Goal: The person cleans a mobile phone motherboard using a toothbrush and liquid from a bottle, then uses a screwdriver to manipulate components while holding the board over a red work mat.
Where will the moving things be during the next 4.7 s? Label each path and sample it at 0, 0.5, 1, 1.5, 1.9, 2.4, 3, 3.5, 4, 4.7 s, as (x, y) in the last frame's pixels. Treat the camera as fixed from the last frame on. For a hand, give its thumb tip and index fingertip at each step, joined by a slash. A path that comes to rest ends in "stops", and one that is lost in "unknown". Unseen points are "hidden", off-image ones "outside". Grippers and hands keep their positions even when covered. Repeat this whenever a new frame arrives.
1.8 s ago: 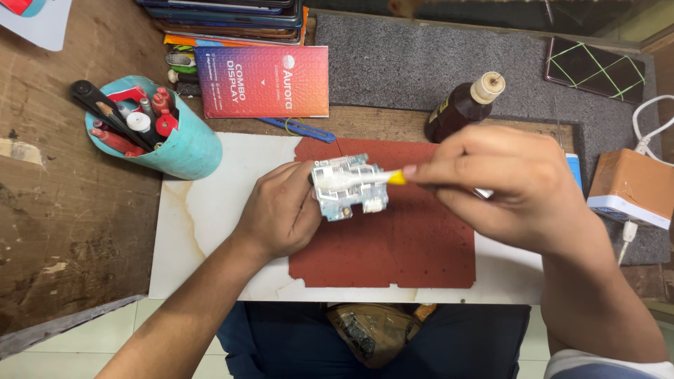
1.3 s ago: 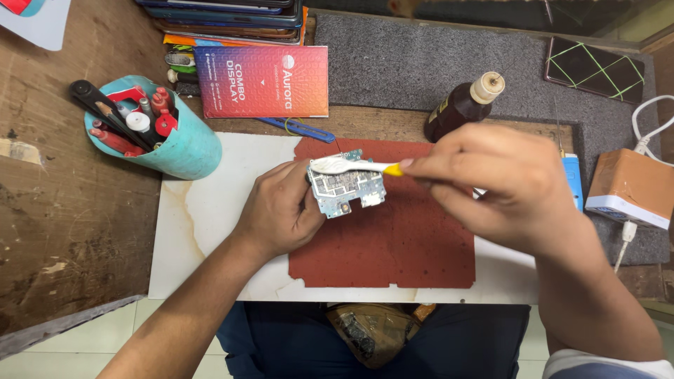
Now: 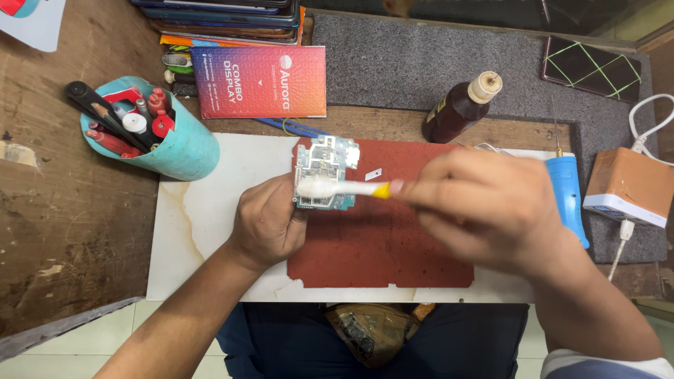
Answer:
white and yellow toothbrush: (384, 189) (387, 182) (393, 169) (376, 185) (386, 170) (401, 174) (419, 150) (409, 189) (410, 158) (389, 163)
left hand: (305, 197)/(312, 181) (305, 198)/(305, 195) (307, 200)/(313, 190) (309, 200)/(312, 194) (308, 200)/(312, 192) (309, 196)/(311, 190) (313, 193)/(313, 188) (311, 194)/(313, 184) (313, 194)/(313, 187) (314, 198)/(315, 190)
right hand: (422, 203)/(405, 192) (418, 191)/(405, 181) (424, 186)/(408, 173) (412, 200)/(395, 182) (412, 186)/(399, 171) (431, 187)/(417, 180) (449, 160)/(433, 150) (447, 185)/(432, 178) (442, 161)/(428, 153) (427, 170)/(411, 159)

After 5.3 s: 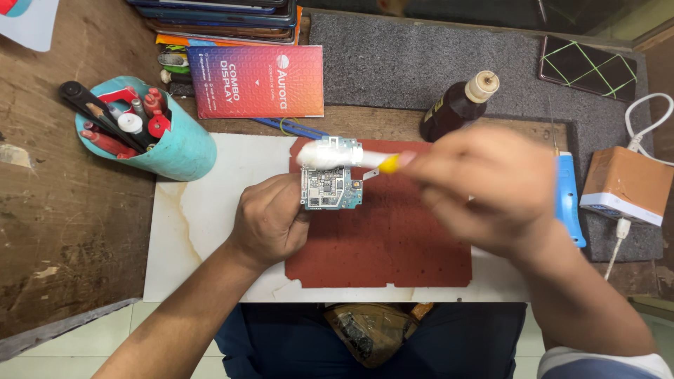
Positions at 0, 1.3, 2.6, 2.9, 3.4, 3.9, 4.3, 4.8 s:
phone motherboard: (332, 176) (326, 171) (334, 180) (346, 194) (350, 199) (353, 205) (351, 202) (344, 189)
white and yellow toothbrush: (390, 163) (409, 154) (408, 132) (423, 116) (399, 134) (405, 132) (393, 139) (402, 125)
left hand: (313, 198)/(313, 191) (312, 195)/(308, 192) (314, 203)/(316, 193) (314, 212)/(320, 200) (324, 215)/(328, 204) (330, 220)/(334, 210) (323, 217)/(327, 204) (328, 208)/(323, 198)
right hand: (418, 172)/(405, 163) (440, 166)/(424, 158) (437, 150)/(426, 139) (438, 138)/(419, 121) (391, 175)/(381, 169) (389, 184)/(380, 168) (387, 188)/(383, 172) (386, 176)/(380, 158)

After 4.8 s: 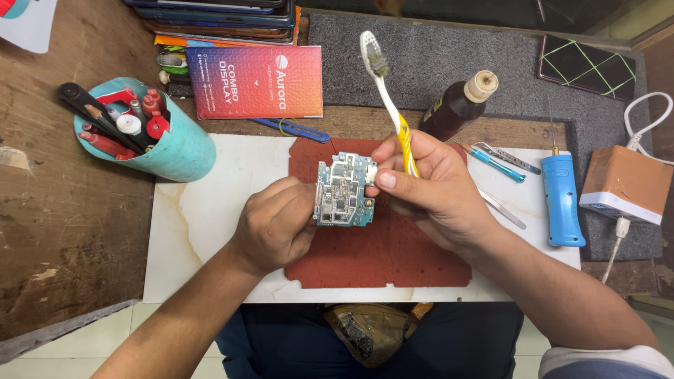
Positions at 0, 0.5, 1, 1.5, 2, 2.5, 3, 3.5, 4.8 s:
phone motherboard: (344, 191) (348, 194) (349, 198) (350, 200) (350, 204) (345, 208) (301, 175) (309, 184) (311, 173)
white and yellow toothbrush: (402, 126) (401, 127) (400, 128) (398, 129) (394, 130) (388, 134) (401, 157) (381, 175) (407, 147)
left hand: (328, 210)/(323, 200) (333, 218)/(328, 206) (337, 225)/(336, 212) (337, 229)/(335, 216) (340, 233)/(337, 221) (336, 228)/(337, 223) (320, 202)/(324, 193) (323, 210)/(328, 203) (314, 202)/(321, 191)
right hand: (386, 177)/(380, 159) (385, 176)/(376, 156) (384, 175)/(372, 157) (382, 176)/(371, 158) (380, 177)/(367, 160) (377, 182)/(365, 167) (413, 163)/(406, 158) (395, 182)/(390, 171) (414, 154)/(417, 146)

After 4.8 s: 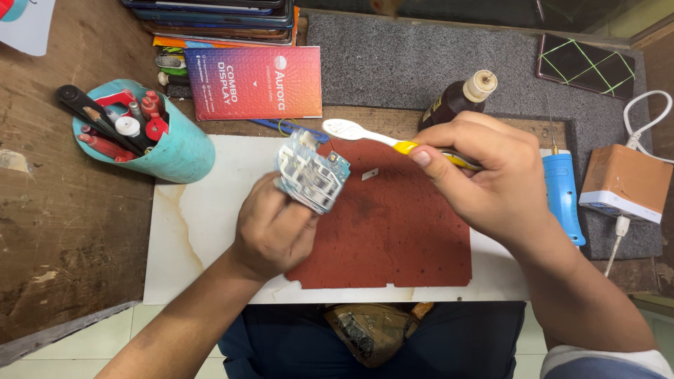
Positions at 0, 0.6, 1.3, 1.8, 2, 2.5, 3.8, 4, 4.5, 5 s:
phone motherboard: (311, 173) (315, 169) (353, 144) (337, 136) (330, 131) (336, 139) (340, 146) stops
white and yellow toothbrush: (406, 147) (365, 198) (368, 203) stops
brown bottle with needle cap: (454, 105) (454, 105) (452, 111) (444, 133) (435, 134) (483, 92) (494, 71) (486, 71) (427, 100) (418, 106)
left hand: (313, 203)/(320, 191) (271, 155)/(289, 178) (343, 153)/(344, 164) (323, 143)/(331, 156) (318, 139)/(325, 152) (302, 137)/(311, 165) (303, 139)/(319, 164) stops
right hand: (414, 154)/(416, 145) (378, 204)/(386, 195) (437, 139)/(474, 103) (438, 166)/(428, 93) (457, 155)/(432, 106) (510, 97)/(494, 67) (527, 91)/(485, 71) (501, 94)/(477, 56) (412, 122)/(441, 70) (405, 133)/(430, 85)

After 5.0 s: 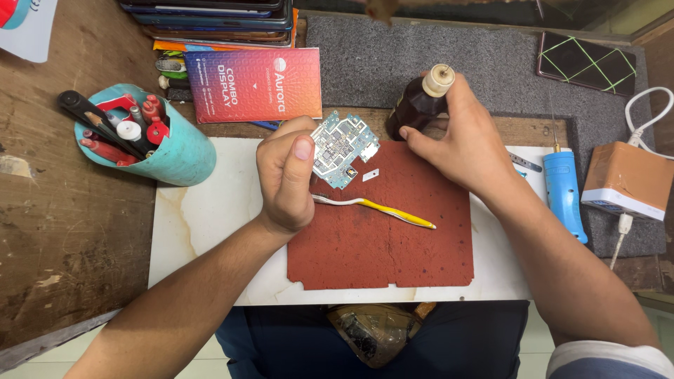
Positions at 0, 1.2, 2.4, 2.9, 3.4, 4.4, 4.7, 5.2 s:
phone motherboard: (342, 148) (332, 117) (331, 126) (319, 126) (318, 125) (324, 126) (323, 149) (342, 174)
white and yellow toothbrush: (369, 203) (419, 151) (399, 151) (388, 164) (383, 171) (391, 164) (387, 188) (408, 175)
left hand: (306, 142)/(319, 166) (311, 130)/(328, 143) (324, 148)/(343, 123) (307, 146)/(333, 126) (303, 145)/(329, 121) (310, 150)/(335, 123) (297, 152)/(332, 145) (312, 150)/(329, 181)
right hand: (405, 133)/(429, 84) (440, 175)/(436, 153) (427, 176)/(410, 153) (421, 187)/(403, 166) (418, 192)/(403, 176) (419, 191)/(402, 170) (428, 205)/(406, 189) (424, 176)/(421, 169)

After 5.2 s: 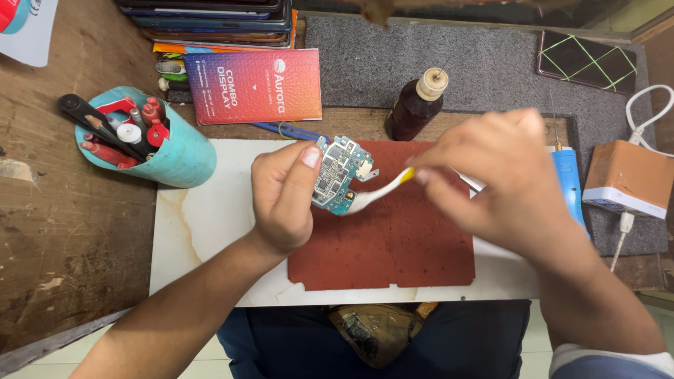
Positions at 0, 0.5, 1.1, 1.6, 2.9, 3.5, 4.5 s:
phone motherboard: (341, 175) (363, 193) (363, 196) (361, 195) (360, 193) (359, 189) (366, 196)
white and yellow toothbrush: (406, 175) (425, 171) (427, 165) (402, 196) (396, 192) (404, 185) (403, 177)
left hand: (310, 151)/(328, 181) (344, 169)/(354, 201) (346, 172)/(353, 209) (343, 170)/(349, 205) (341, 167)/(345, 205) (339, 165)/(345, 203) (346, 168)/(365, 200)
right hand: (423, 176)/(420, 169) (423, 169)/(442, 164) (423, 161)/(438, 156) (409, 185)/(426, 179) (404, 181)/(424, 174) (410, 176)/(429, 172) (407, 162)/(427, 158)

